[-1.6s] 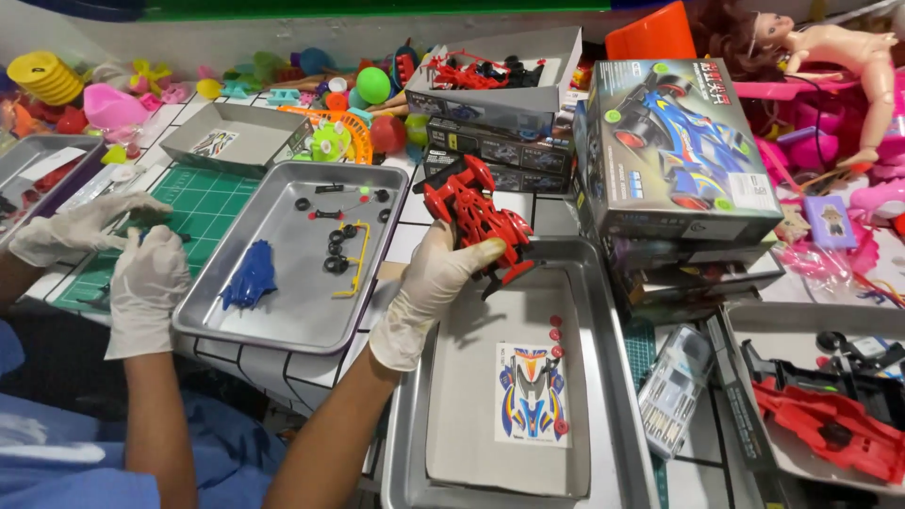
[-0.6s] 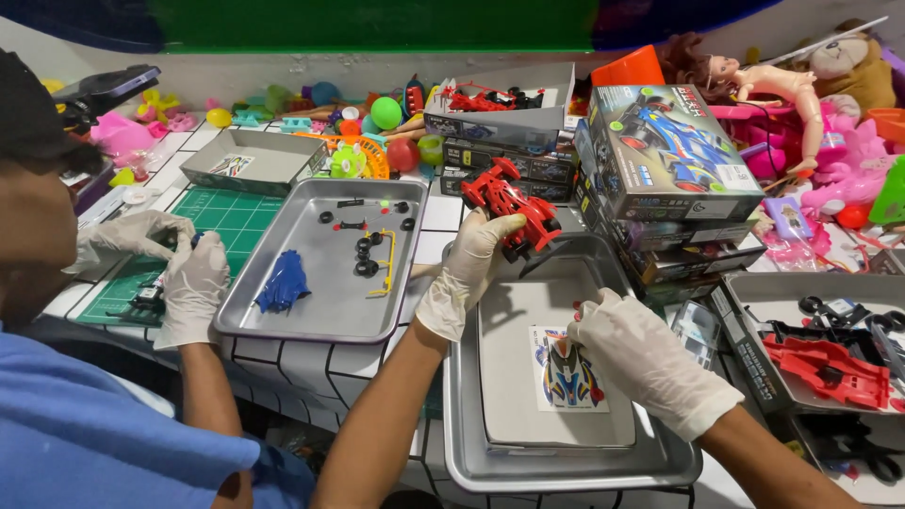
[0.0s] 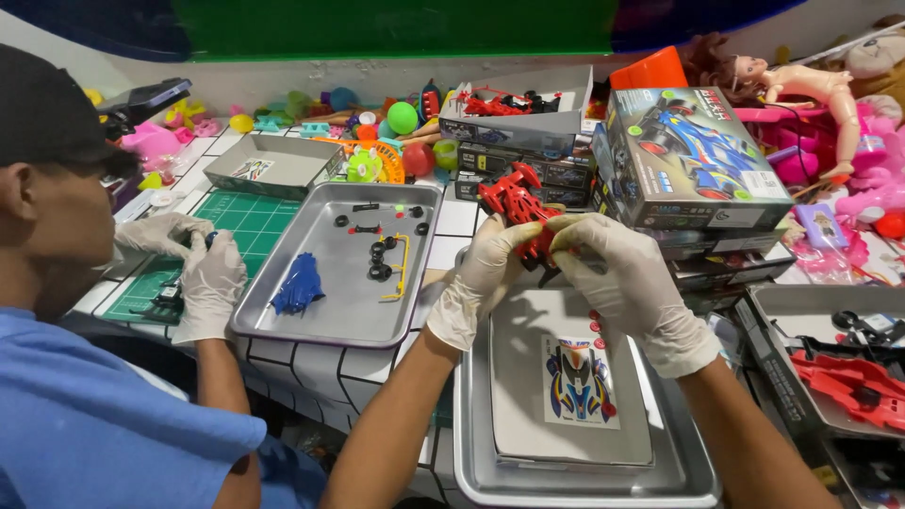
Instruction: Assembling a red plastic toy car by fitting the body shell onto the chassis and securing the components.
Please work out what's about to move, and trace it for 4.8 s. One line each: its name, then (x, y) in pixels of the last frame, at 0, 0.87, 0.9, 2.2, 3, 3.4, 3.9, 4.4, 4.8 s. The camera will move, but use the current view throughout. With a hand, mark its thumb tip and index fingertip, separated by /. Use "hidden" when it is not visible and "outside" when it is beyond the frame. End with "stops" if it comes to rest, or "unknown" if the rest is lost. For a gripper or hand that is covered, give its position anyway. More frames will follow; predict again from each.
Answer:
red toy car: (523, 215) (522, 206) (521, 206) (533, 196) (541, 204) stops
left hand: (547, 223)/(541, 199) (537, 206)/(535, 186) (533, 207)/(531, 187) (557, 206)/(536, 176) (555, 213)/(516, 183) (544, 205)/(511, 182) (542, 202)/(501, 178) stops
right hand: (552, 256)/(553, 245) (590, 241)/(594, 235) (588, 242)/(592, 236) (586, 232)/(595, 225) (596, 229)/(605, 226) (590, 233)/(599, 225) (594, 226)/(606, 215) (587, 229)/(598, 221) (586, 226)/(599, 221)

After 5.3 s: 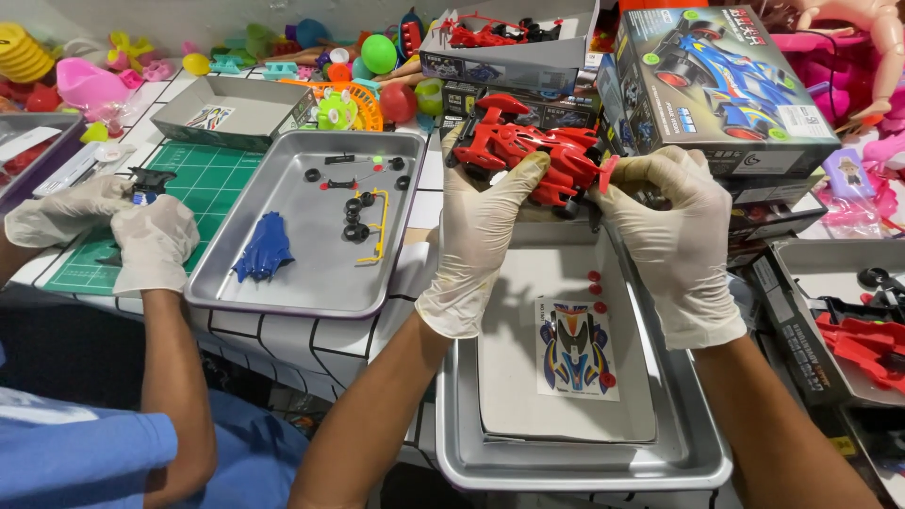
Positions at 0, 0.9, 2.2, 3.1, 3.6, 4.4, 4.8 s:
red toy car: (532, 153) (533, 153) (535, 154) (535, 168) (536, 163) (553, 175) (557, 178)
left hand: (542, 152)/(487, 115) (541, 156)/(514, 128) (541, 159)/(531, 143) (543, 171)/(521, 132) (541, 168)/(538, 142) (560, 179)/(560, 155) (590, 184)/(566, 155)
right hand: (592, 180)/(607, 178) (613, 178)/(618, 174) (593, 191)/(617, 172) (565, 235)/(587, 160) (550, 250)/(586, 164) (573, 215)/(591, 163) (564, 215)/(589, 161)

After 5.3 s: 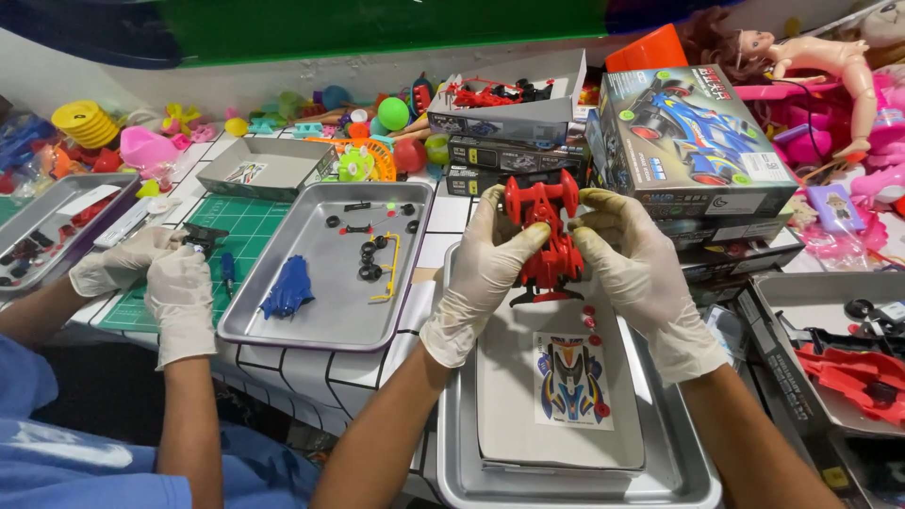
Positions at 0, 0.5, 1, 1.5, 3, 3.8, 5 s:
red toy car: (544, 238) (558, 256) (554, 259) (561, 263) (550, 242) (525, 228) (531, 240)
left hand: (555, 227)/(528, 191) (565, 241)/(554, 196) (557, 236)/(548, 202) (570, 248)/(556, 210) (532, 233)/(548, 221) (496, 210)/(506, 201) (538, 217)/(522, 195)
right hand: (570, 231)/(584, 193) (569, 227)/(583, 202) (565, 235)/(581, 201) (561, 239)/(581, 206) (581, 238)/(587, 201) (587, 281)/(582, 261) (594, 321)/(602, 307)

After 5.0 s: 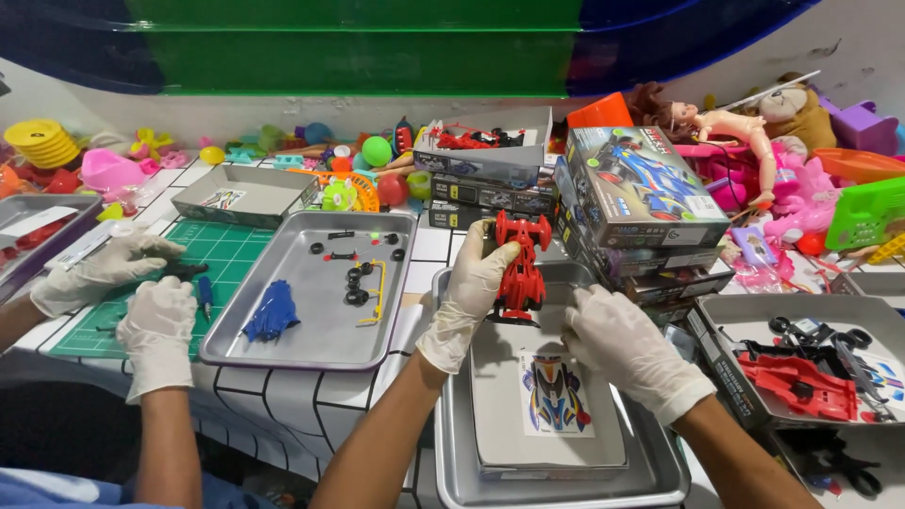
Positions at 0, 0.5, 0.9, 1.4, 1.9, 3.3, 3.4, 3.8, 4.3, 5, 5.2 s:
red toy car: (519, 266) (537, 294) (553, 300) (554, 303) (554, 294) (548, 308) (549, 309) (549, 309) (544, 312) (535, 303) (519, 290)
small red roller disc: hidden (571, 246) (580, 252) (584, 255) hidden hidden hidden hidden hidden hidden (546, 234)
left hand: (526, 245)/(511, 226) (549, 290)/(530, 247) (569, 297)/(563, 238) (570, 296)/(568, 245) (563, 290)/(556, 242) (559, 280)/(556, 242) (560, 282)/(557, 244) (560, 283)/(556, 245) (553, 281)/(553, 243) (546, 272)/(543, 235) (524, 258)/(520, 224)
right hand: (571, 342)/(577, 328) (589, 247)/(583, 242) (595, 253)/(590, 249) (599, 252)/(597, 240) (596, 251)/(590, 246) (587, 259)/(589, 251) (588, 258)/(589, 250) (587, 259)/(591, 247) (586, 259)/(588, 250) (578, 263)/(587, 245) (585, 273)/(585, 263)

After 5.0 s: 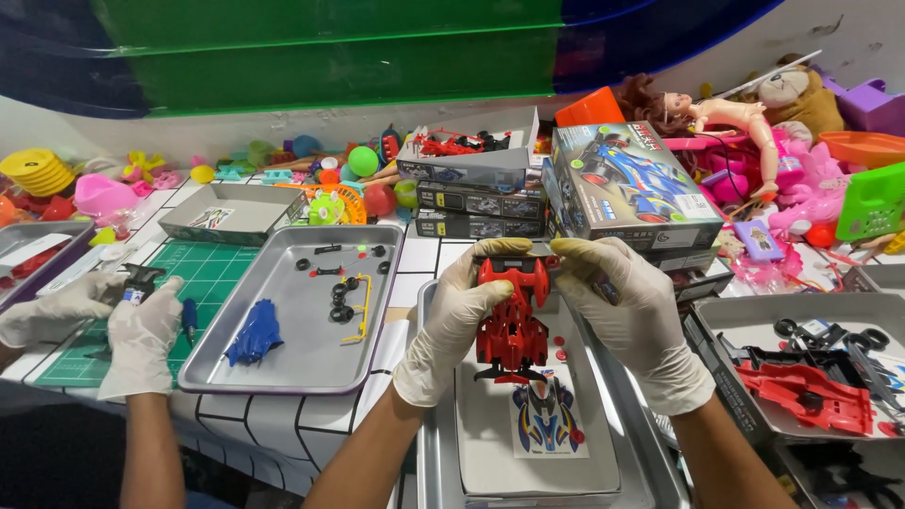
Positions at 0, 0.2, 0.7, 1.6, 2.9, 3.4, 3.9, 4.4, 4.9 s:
red toy car: (512, 318) (499, 303) (484, 285) (488, 282) (522, 310) (527, 314) (533, 316) (548, 318) (551, 325)
small red roller disc: hidden (525, 241) (498, 228) (503, 226) (553, 266) hidden hidden hidden hidden
left hand: (520, 285)/(519, 243) (502, 269)/(497, 232) (486, 261)/(473, 229) (498, 264)/(485, 220) (532, 278)/(542, 257) (540, 285)/(545, 257) (551, 294)/(551, 259) (551, 296)/(553, 256) (557, 307)/(554, 269)
right hand: (555, 273)/(562, 254) (566, 283)/(564, 272) (529, 364)/(519, 360) (537, 328)/(522, 314) (559, 273)/(562, 256) (560, 272)/(563, 259) (567, 273)/(570, 259) (569, 267)/(569, 257) (564, 282)/(566, 271)

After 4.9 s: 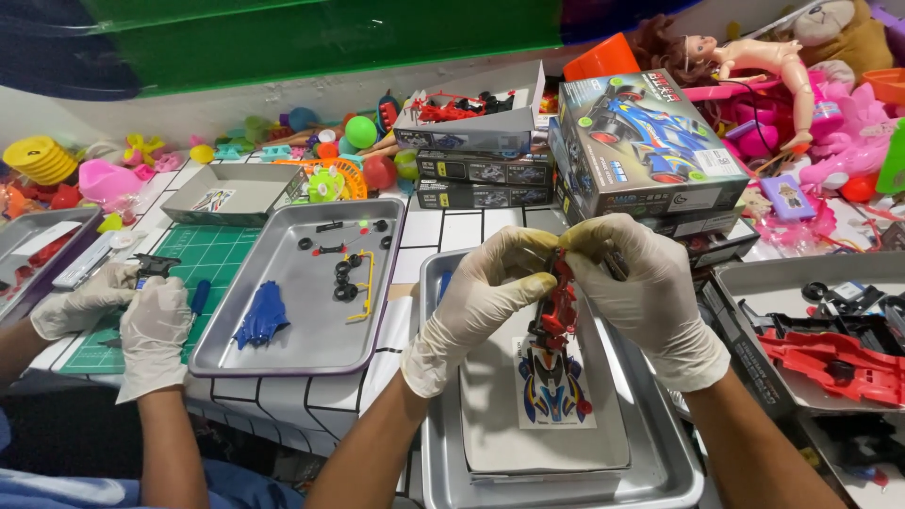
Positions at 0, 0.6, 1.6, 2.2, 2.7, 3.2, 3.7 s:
right hand: (569, 253)/(570, 242) (566, 248)/(568, 228) (566, 245)/(568, 224) (568, 244)/(569, 223) stops

